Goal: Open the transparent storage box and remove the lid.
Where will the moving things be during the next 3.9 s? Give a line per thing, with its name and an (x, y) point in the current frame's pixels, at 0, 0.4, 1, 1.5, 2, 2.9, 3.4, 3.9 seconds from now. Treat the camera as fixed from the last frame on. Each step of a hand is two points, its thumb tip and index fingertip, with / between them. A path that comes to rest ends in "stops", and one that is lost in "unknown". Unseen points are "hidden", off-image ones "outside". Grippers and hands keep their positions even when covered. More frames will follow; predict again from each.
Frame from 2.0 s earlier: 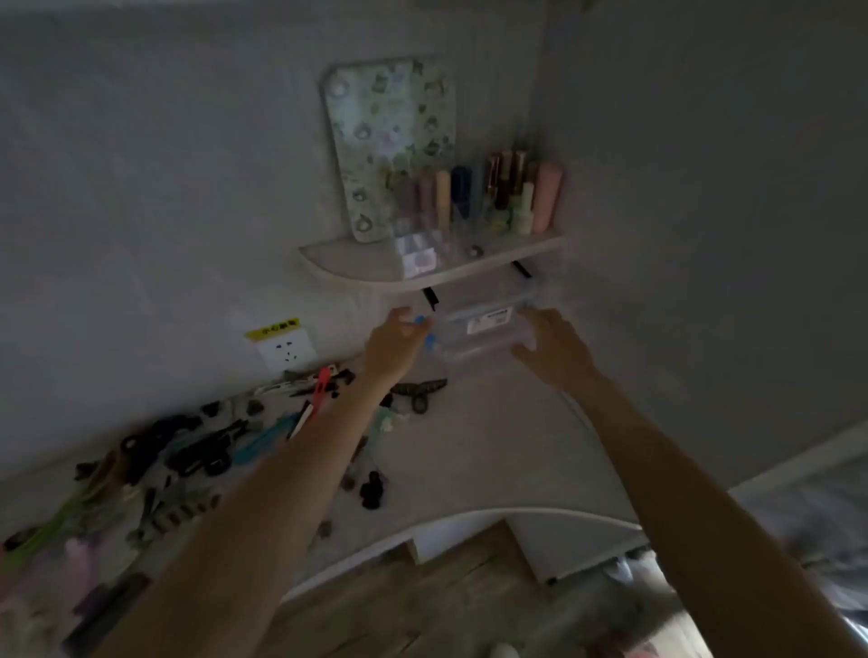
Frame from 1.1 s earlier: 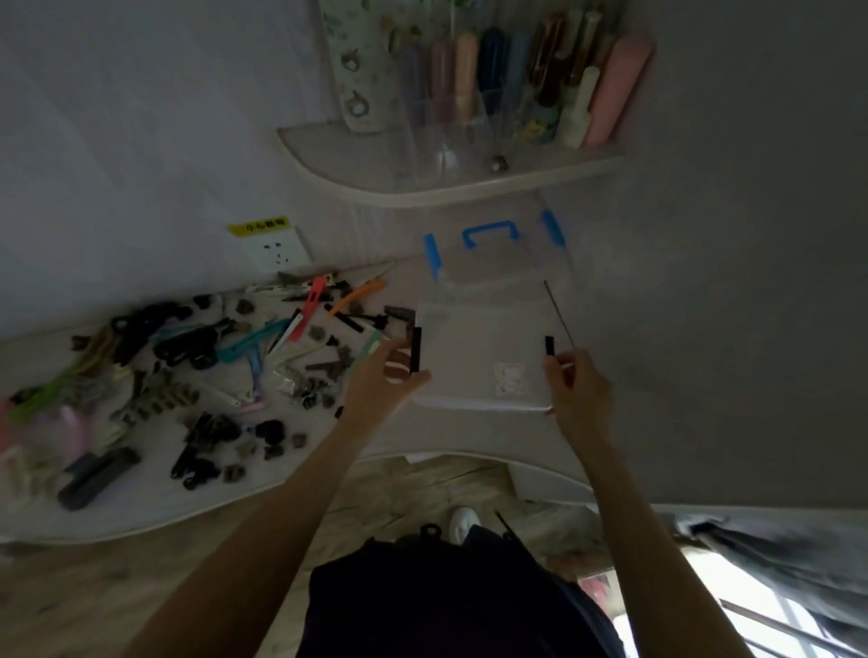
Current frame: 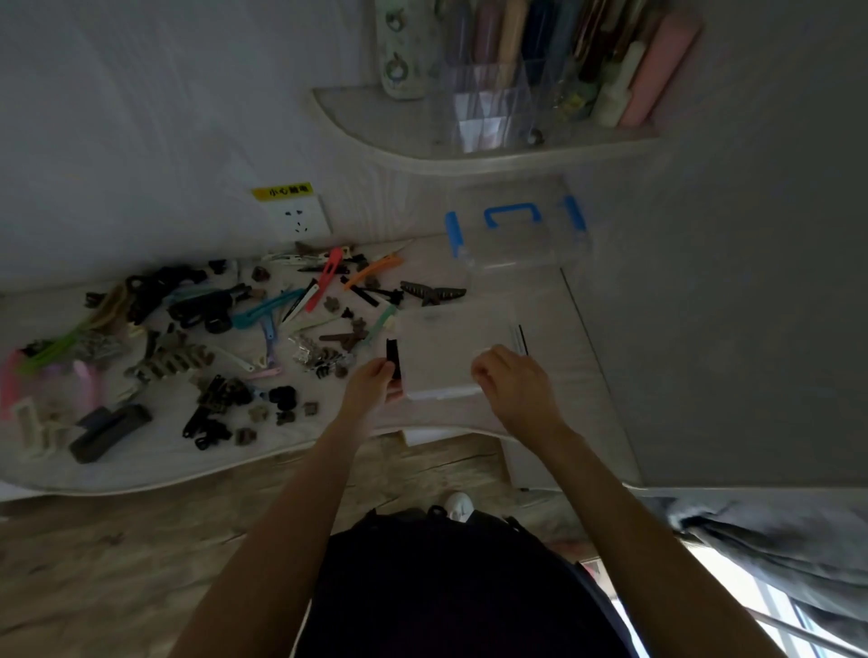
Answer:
clear box with blue latches: (517, 239) (517, 239) (517, 239) (517, 239) (518, 239) (453, 275) (467, 273) (501, 275)
clear lid with blue handle: (514, 221) (514, 221) (514, 221) (514, 221) (517, 221) (452, 248) (468, 218) (490, 208)
clear box with black latches: (457, 353) (462, 350) (423, 350) (524, 351) (535, 355) stops
clear lid with white sticker: (457, 347) (462, 341) (550, 378) (543, 401) stops
left hand: (391, 367)/(404, 368) (391, 362)/(402, 366) (345, 364)/(348, 366) (452, 360)/(459, 370) (466, 230)/(453, 236) (386, 273)/(386, 264) (405, 263)/(413, 267) (459, 296)/(435, 256)
right hand: (479, 373)/(477, 380) (483, 378)/(480, 373) (549, 391)/(556, 381) (593, 364)/(593, 329) (515, 278)/(504, 261) (443, 323)/(430, 298) (497, 236)/(483, 209) (538, 304)/(555, 282)

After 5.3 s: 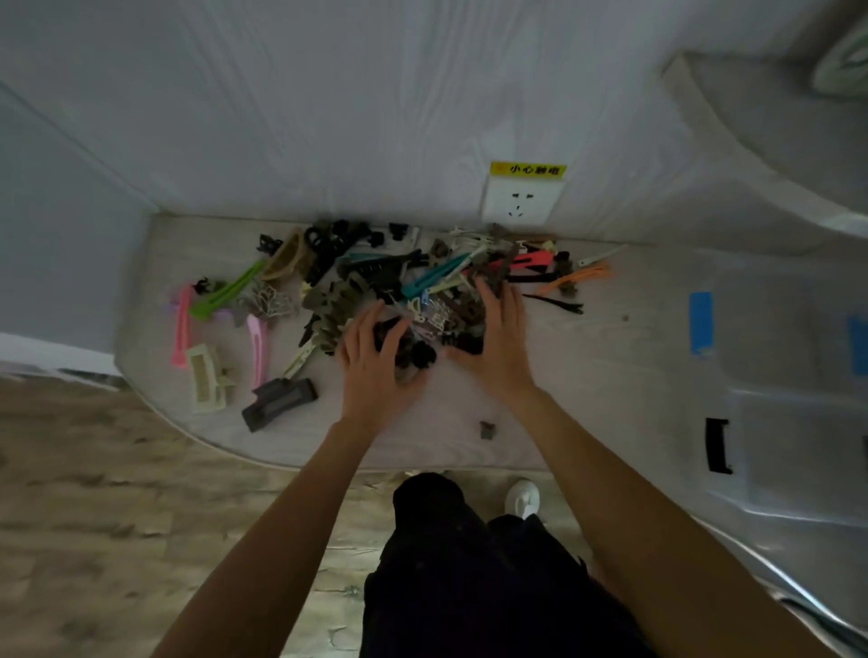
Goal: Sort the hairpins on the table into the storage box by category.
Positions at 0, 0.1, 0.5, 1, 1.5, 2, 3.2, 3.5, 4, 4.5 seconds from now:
olive wavy claw clip: (336, 309) (336, 309) (349, 303) (355, 290) (354, 301) (691, 295) (729, 346) stops
dark brown looped claw clip: (506, 297) (495, 294) (499, 297) (493, 283) (558, 296) (815, 381) (743, 333) (738, 343) (756, 354) hidden
left hand: (426, 362)/(404, 320) (425, 359)/(409, 322) (362, 320)/(327, 293) (366, 301)/(332, 256) (383, 315)/(343, 268) (717, 324)/(698, 278) (715, 343)/(710, 298) (724, 335)/(715, 293) (399, 304)/(392, 275) (373, 269)/(363, 248)
right hand: (436, 342)/(478, 279) (471, 316)/(502, 270) (519, 282)/(542, 255) (478, 300)/(486, 257) (576, 293)/(579, 280) outside/(835, 341) (734, 340)/(738, 310) (745, 332)/(732, 313) (512, 330)/(497, 295) (384, 300)/(377, 240)

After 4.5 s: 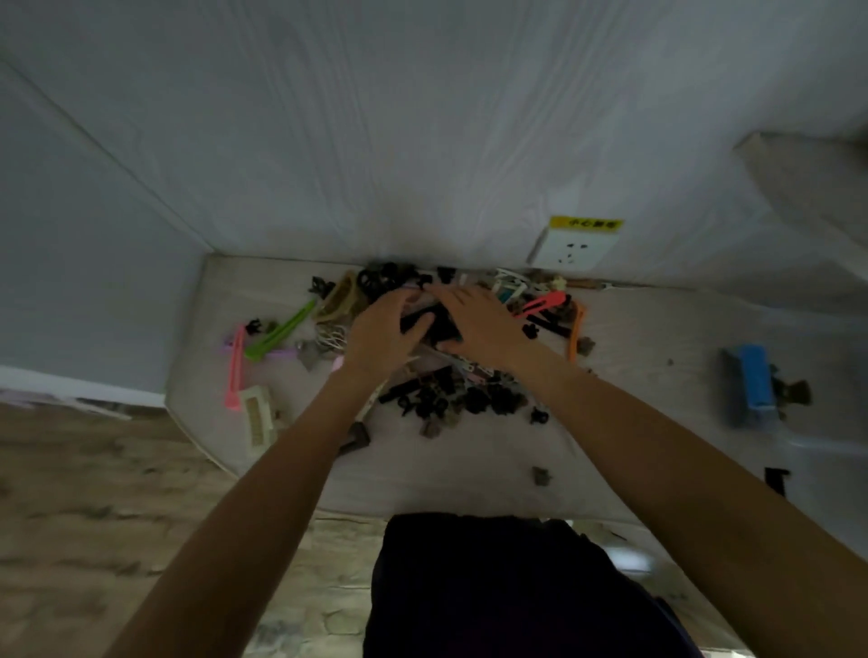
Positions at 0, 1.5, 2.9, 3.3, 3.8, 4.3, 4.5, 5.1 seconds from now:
large black claw clip: (431, 322) outside outside hidden hidden hidden hidden hidden
large black claw clip: (387, 281) outside (867, 420) hidden hidden hidden hidden hidden
tan claw clip: (339, 298) (339, 298) (339, 298) (339, 298) (334, 279) (309, 346) (377, 327) (805, 363)
silver wire claw clip: (332, 335) (332, 335) (332, 335) (332, 335) (355, 339) (389, 306) (479, 296) outside
left hand: (429, 314)/(417, 293) outside/(806, 373) (592, 384)/(585, 366) (350, 360)/(317, 337) (351, 292)/(329, 276) (323, 356)/(299, 339) (384, 345)/(364, 321) (857, 397)/(821, 339)
right hand: (437, 343)/(430, 285) outside (685, 406)/(662, 383) (460, 388)/(450, 347) (388, 368)/(366, 344) (381, 327)/(378, 309) (464, 310)/(466, 280) outside

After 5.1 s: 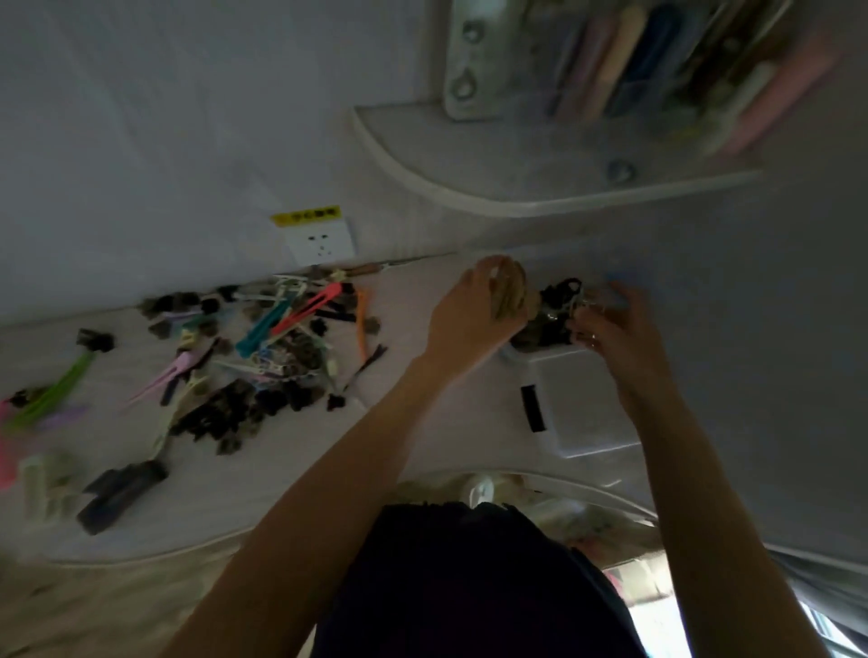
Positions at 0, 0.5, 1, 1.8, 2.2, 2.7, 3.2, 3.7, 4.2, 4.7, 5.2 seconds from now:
tan claw clip: (509, 289) (561, 297) stops
silver wire claw clip: (586, 323) (592, 307) (566, 319) (528, 336) stops
dark gray rectangular claw clip: (122, 494) (122, 494) (122, 494) (173, 455) (166, 437) (177, 412) (155, 403) (421, 323) (530, 288) (523, 289) (523, 289)
pearl-studded metal claw clip: (282, 364) (282, 364) (282, 364) hidden hidden (293, 344) (283, 318) (521, 317) (630, 289) (522, 336) hidden
left hand: (529, 306)/(505, 266) (518, 297)/(518, 285) (439, 328)/(442, 308) (173, 468)/(158, 445) (168, 450)/(150, 428) (179, 421)/(163, 400) (163, 411)/(128, 399) (428, 335)/(404, 297) (538, 297)/(533, 259) (490, 314)/(494, 302) (138, 483)/(80, 470)
right hand: (576, 307)/(600, 275) (601, 328)/(582, 288) (498, 320)/(473, 309) (247, 421)/(220, 410) (206, 348)/(199, 330) (256, 349)/(267, 335) (266, 303)/(253, 311) (524, 299)/(510, 299) (618, 285)/(610, 282) (527, 325)/(512, 313) (300, 426)/(317, 361)

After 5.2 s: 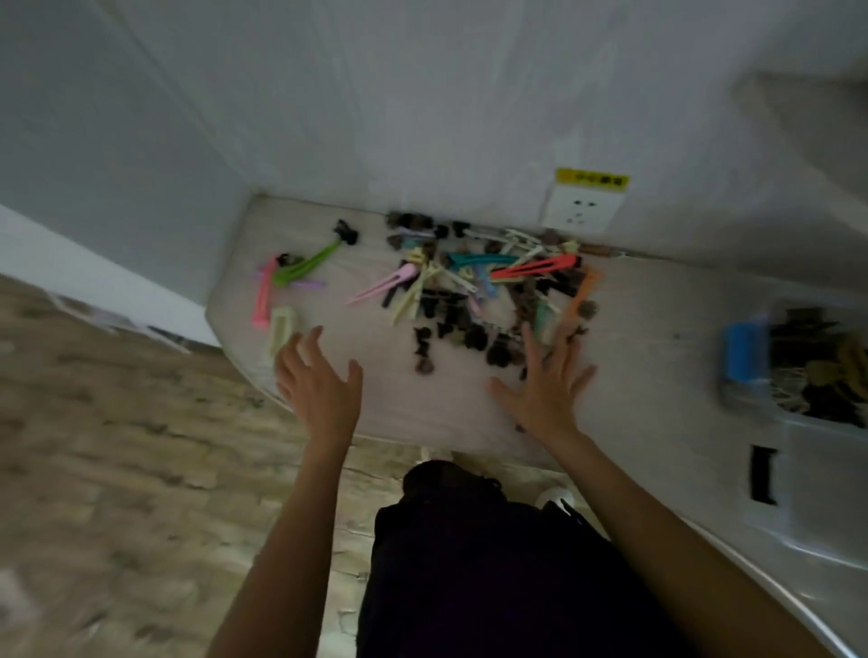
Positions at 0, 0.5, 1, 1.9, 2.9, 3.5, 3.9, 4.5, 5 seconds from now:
clear box with blue latches: (806, 366) (806, 366) (806, 366) (806, 366) (811, 363) (824, 369) stops
cream rectangular claw clip: (282, 332) (353, 322) (387, 325) (858, 387) (787, 368) (762, 365) stops
small black claw clip: (500, 353) (500, 353) (486, 348) outside hidden hidden hidden hidden hidden
long orange hair clip: (579, 298) (579, 298) (579, 298) (579, 298) (579, 298) (579, 298) (579, 298) (566, 305) (545, 309)
left hand: (351, 365)/(317, 336) (357, 335)/(341, 312) (394, 334)/(378, 308) (865, 409)/outside (771, 377)/(756, 329) (761, 376)/(752, 328) (530, 353)/(520, 323) (528, 266)/(533, 244) (535, 274)/(531, 253)
right hand: (488, 376)/(525, 323) (464, 346)/(497, 307) (478, 356)/(485, 330) outside (837, 377)/(816, 372) (784, 360)/(763, 345) (643, 374)/(621, 348) (600, 297)/(597, 290) (564, 313)/(560, 308)

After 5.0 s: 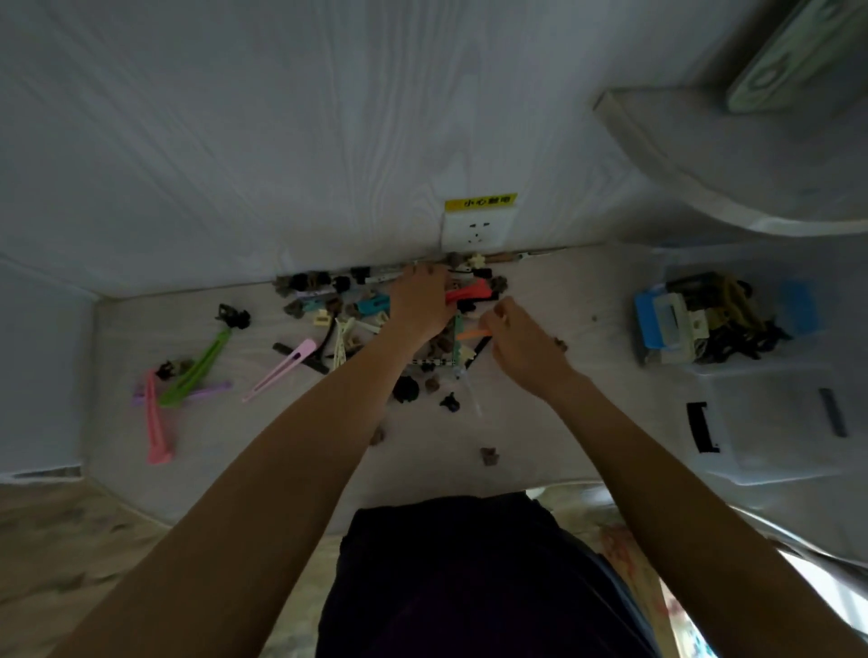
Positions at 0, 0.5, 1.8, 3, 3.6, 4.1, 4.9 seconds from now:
long coral-red hair clip: (465, 292) (424, 266) (413, 307) (545, 341) (690, 348) (647, 401) (647, 401)
long teal hair clip: (374, 305) hidden (413, 291) (553, 321) (677, 345) (615, 369) (615, 369)
long orange hair clip: (475, 334) (509, 329) (486, 347) (761, 401) (660, 412) (641, 413) (641, 413)
long black hair clip: (477, 350) hidden hidden (729, 377) (621, 375) stops
left hand: (454, 300)/(442, 279) (416, 273)/(417, 260) (404, 311)/(386, 316) (598, 387)/(585, 399) (794, 421)/(772, 399) (728, 444)/(732, 410) (491, 463)/(466, 413)
right hand: (495, 334)/(489, 329) (521, 326)/(526, 324) (483, 343)/(492, 339) (794, 426)/(795, 414) (812, 458)/(790, 438) (797, 482)/(795, 467) (540, 412)/(520, 383)

